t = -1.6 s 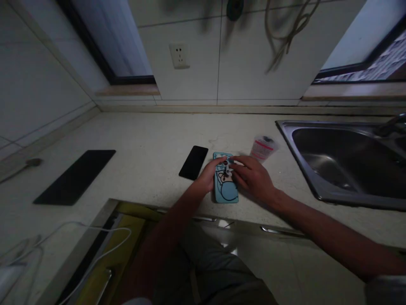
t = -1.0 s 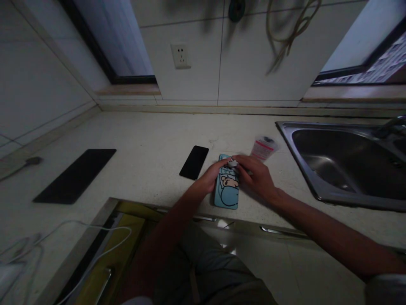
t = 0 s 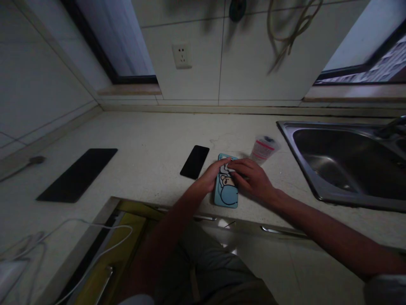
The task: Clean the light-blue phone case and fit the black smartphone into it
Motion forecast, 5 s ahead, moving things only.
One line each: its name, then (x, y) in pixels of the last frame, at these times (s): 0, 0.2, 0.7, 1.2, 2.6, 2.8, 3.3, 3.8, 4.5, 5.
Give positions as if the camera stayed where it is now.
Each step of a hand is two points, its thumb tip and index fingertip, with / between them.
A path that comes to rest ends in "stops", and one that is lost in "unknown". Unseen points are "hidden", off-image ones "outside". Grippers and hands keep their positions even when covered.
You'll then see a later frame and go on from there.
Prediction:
right hand: (233, 173)/(225, 168) (233, 174)/(224, 169) (233, 175)/(225, 172) (233, 175)/(224, 171) (234, 175)/(224, 172) (234, 175)/(224, 172) (233, 176)/(225, 172) (234, 173)/(227, 171) (238, 168)/(230, 163) (239, 167)/(228, 162)

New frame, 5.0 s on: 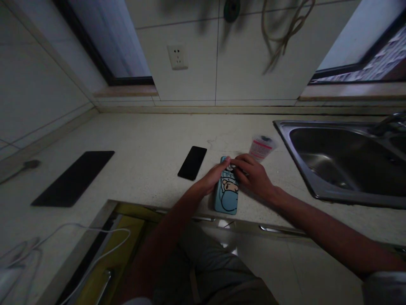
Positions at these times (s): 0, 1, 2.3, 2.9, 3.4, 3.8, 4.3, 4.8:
small white cleaning wipe: (231, 166) (231, 164) (226, 171) stops
right hand: (236, 167)/(226, 162) (235, 168)/(227, 162) (232, 177)/(223, 173) stops

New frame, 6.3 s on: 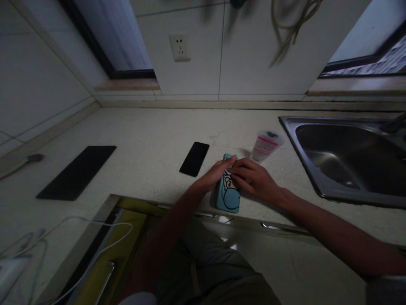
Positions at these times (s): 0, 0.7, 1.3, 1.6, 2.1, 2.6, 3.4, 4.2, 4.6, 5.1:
light-blue cartoon phone case: (230, 183) (229, 183) (229, 181) (227, 179) (227, 178) (227, 181) (227, 184) (225, 176) stops
small white cleaning wipe: (228, 171) (228, 170) (224, 184) (223, 184) (228, 166) (235, 160) (225, 166) (222, 176) (228, 166) (233, 162)
left hand: (238, 157)/(238, 166) (237, 157)/(237, 166) (232, 151)/(240, 168) (226, 150)/(240, 166) (227, 147)/(232, 163) (228, 150)/(236, 165) (223, 146)/(230, 168) (219, 144)/(238, 158) stops
right hand: (235, 176)/(225, 173) (235, 176)/(226, 173) (233, 195)/(224, 194) (232, 195)/(224, 195) (233, 175)/(225, 171) (240, 164)/(233, 160) (231, 183)/(221, 178) (231, 189)/(220, 189) (235, 174)/(224, 173) (240, 167)/(232, 166)

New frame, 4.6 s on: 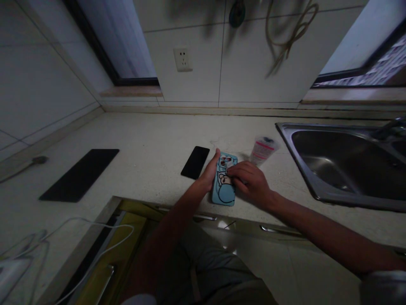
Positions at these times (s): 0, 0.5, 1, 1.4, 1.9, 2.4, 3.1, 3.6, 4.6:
small white cleaning wipe: (228, 169) (232, 165) (231, 164) (233, 162) (238, 166) (235, 173) hidden hidden hidden
left hand: (220, 147)/(235, 161) (220, 149)/(236, 160) (222, 154)/(232, 160) (224, 153)/(230, 161) (237, 163)/(233, 157) (237, 163)/(230, 157) (241, 168)/(236, 160) (241, 167)/(237, 162) (237, 167)/(237, 162)
right hand: (234, 177)/(224, 176) (239, 170)/(231, 169) (239, 169)/(231, 169) (241, 167)/(234, 167) (246, 170)/(239, 170) (244, 178)/(236, 180) (239, 185)/(230, 187) stops

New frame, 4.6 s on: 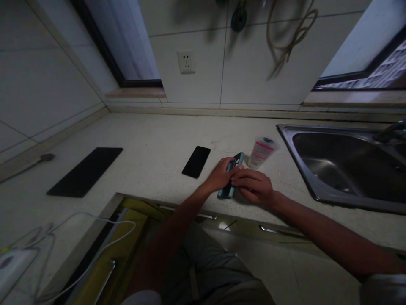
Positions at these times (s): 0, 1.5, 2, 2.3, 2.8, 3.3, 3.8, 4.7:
light-blue cartoon phone case: (230, 176) (231, 177) (229, 177) (229, 176) (229, 175) (228, 177) (227, 176) (219, 167)
small white cleaning wipe: hidden hidden hidden hidden (239, 168) (241, 174) (239, 171) (224, 190)
left hand: (238, 167)/(238, 162) (237, 168)/(237, 162) (238, 168)/(237, 163) (238, 167)/(235, 162) (238, 169)/(233, 160) (241, 171)/(236, 160) (241, 172)/(233, 157) (228, 156)/(218, 148)
right hand: (239, 185)/(232, 187) (238, 187)/(229, 188) (239, 187)/(229, 188) (238, 185)/(229, 186) (246, 167)/(239, 168) (247, 164)/(240, 164) (243, 166)/(237, 166) (233, 189)/(223, 188)

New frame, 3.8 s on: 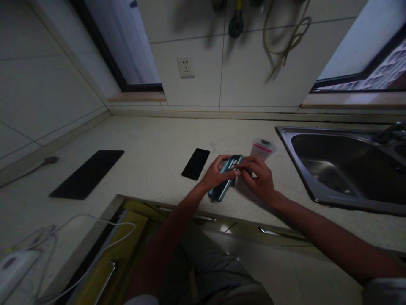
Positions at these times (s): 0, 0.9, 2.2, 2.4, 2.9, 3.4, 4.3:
light-blue cartoon phone case: (225, 178) (218, 169) (220, 176) stops
black smartphone: (196, 164) (196, 164) (196, 164) (196, 164) (195, 166) (202, 161) (216, 168)
small white cleaning wipe: (237, 173) (223, 191) (227, 179) (226, 179) (223, 179) (229, 176) (227, 163)
left hand: (240, 174)/(232, 159) (227, 158)/(217, 150) (207, 157)/(208, 152) (199, 163)/(195, 155) (204, 164)/(194, 157) (211, 157)/(199, 153) (210, 153)/(223, 155)
right hand: (242, 168)/(236, 168) (232, 191)/(222, 190) (233, 170)/(232, 173) (231, 171)/(231, 175) (229, 172)/(229, 176) (234, 167)/(233, 171) (231, 159)/(229, 157)

